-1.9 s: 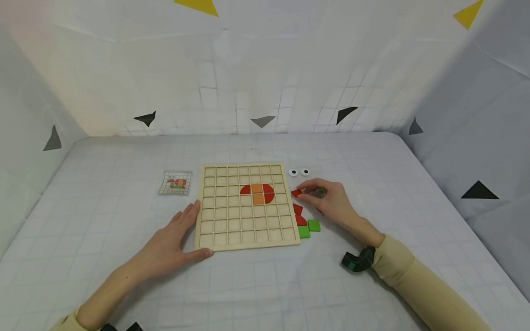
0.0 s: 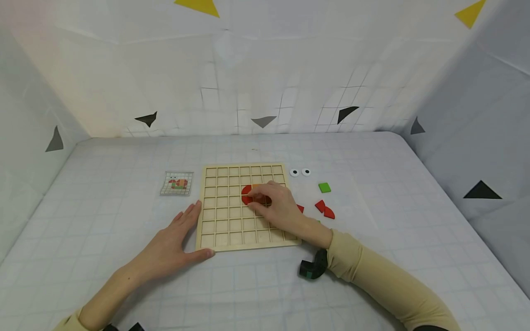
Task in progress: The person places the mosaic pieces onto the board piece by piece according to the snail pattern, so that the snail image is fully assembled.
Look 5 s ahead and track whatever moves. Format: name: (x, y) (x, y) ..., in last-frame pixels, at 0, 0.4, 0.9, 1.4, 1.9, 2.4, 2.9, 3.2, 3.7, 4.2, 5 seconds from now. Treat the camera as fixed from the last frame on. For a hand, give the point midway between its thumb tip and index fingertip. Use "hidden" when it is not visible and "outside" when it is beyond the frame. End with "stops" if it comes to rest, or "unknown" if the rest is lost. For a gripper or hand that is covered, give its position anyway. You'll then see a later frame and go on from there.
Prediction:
red quarter-circle tile: (320, 206) (320, 206) (320, 206) (320, 206) (320, 206) (320, 206) (321, 207) (320, 203) (297, 200) (275, 207) (272, 211)
right hand: (254, 201) (254, 200) (255, 197) (298, 189) (327, 204) (326, 208) (326, 209) (325, 206) (301, 203) (279, 208) (278, 212)

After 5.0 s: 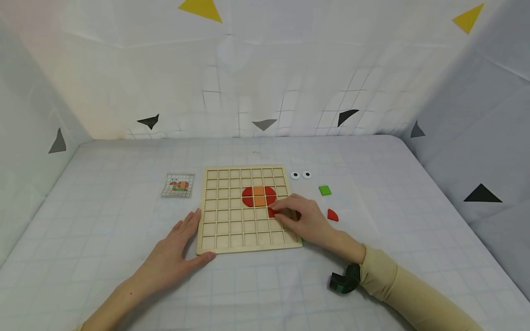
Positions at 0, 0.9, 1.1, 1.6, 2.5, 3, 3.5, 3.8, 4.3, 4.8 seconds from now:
green square tile: (325, 190) (325, 190) (325, 190) (326, 191) (322, 187) (278, 202) (263, 209) (262, 212) stops
right hand: (279, 214) (322, 183) (333, 185) (334, 190) (331, 189) (287, 203) (272, 211) stops

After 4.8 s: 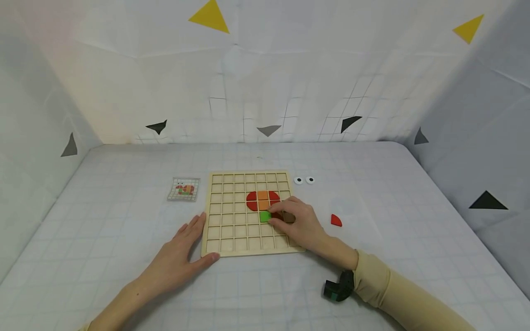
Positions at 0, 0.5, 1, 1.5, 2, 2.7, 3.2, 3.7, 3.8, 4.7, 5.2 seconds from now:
green square tile: (319, 233) (319, 233) (319, 233) (319, 233) (321, 220) (323, 205) (322, 201) (276, 212) (272, 212) (253, 216) (253, 216)
green square tile: (310, 239) (310, 239) (310, 239) (310, 239) (309, 224) stops
red quarter-circle tile: (303, 217) (303, 217) (303, 217) (303, 217) (303, 208) stops
red quarter-circle tile: (306, 228) (306, 228) (306, 228) (306, 228) (305, 215) stops
right hand: (274, 218) (279, 210) (317, 206) (321, 231) (323, 223) (331, 207) (329, 203) (284, 214) (278, 214) (259, 217) (259, 218)

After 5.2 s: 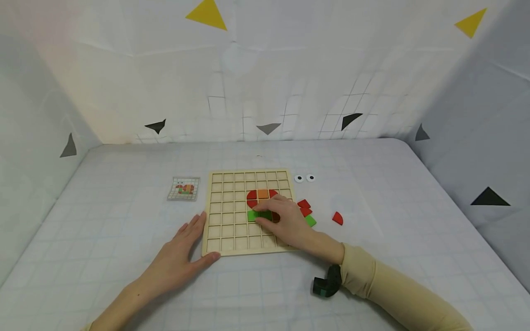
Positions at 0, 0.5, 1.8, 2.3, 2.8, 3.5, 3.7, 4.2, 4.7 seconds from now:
red quarter-circle tile: (304, 204) (304, 204) (304, 204) (303, 203) (303, 204) (305, 201) (301, 199) (260, 211) (243, 214)
right hand: (260, 217) (260, 216) (316, 203) (313, 204) (314, 205) (314, 202) (311, 201) (269, 212) (250, 216)

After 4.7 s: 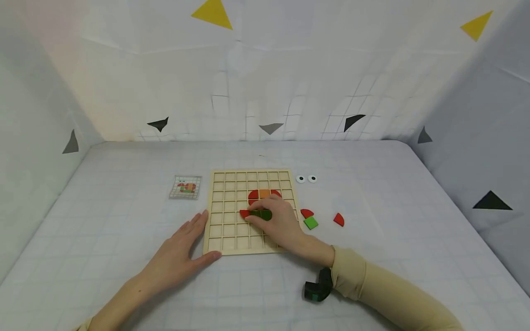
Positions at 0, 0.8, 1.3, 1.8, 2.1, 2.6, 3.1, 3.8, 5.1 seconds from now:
green square tile: (311, 222) (311, 222) (311, 222) (311, 222) (310, 222) (310, 222) (311, 213) (312, 212) (270, 205)
red quarter-circle tile: (307, 213) (307, 213) (307, 213) (307, 213) (307, 213) (306, 210) (305, 204) stops
right hand: (252, 216) (250, 218) (250, 218) (258, 211) (295, 210) (319, 225) (319, 217) (321, 213) (279, 206)

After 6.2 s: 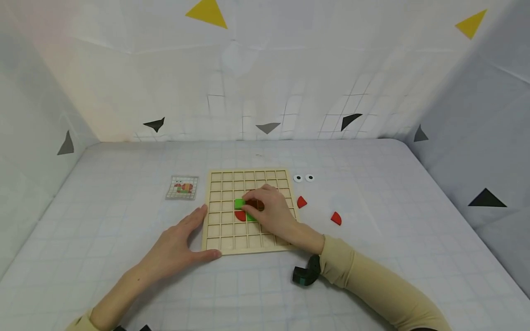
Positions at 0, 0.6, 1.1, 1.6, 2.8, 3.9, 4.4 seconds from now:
red quarter-circle tile: (336, 218) (336, 218) (336, 218) (336, 218) (333, 204) (296, 194) (250, 191)
right hand: (247, 205) (248, 201) (279, 189) (328, 200) (337, 206) (299, 197) (252, 192)

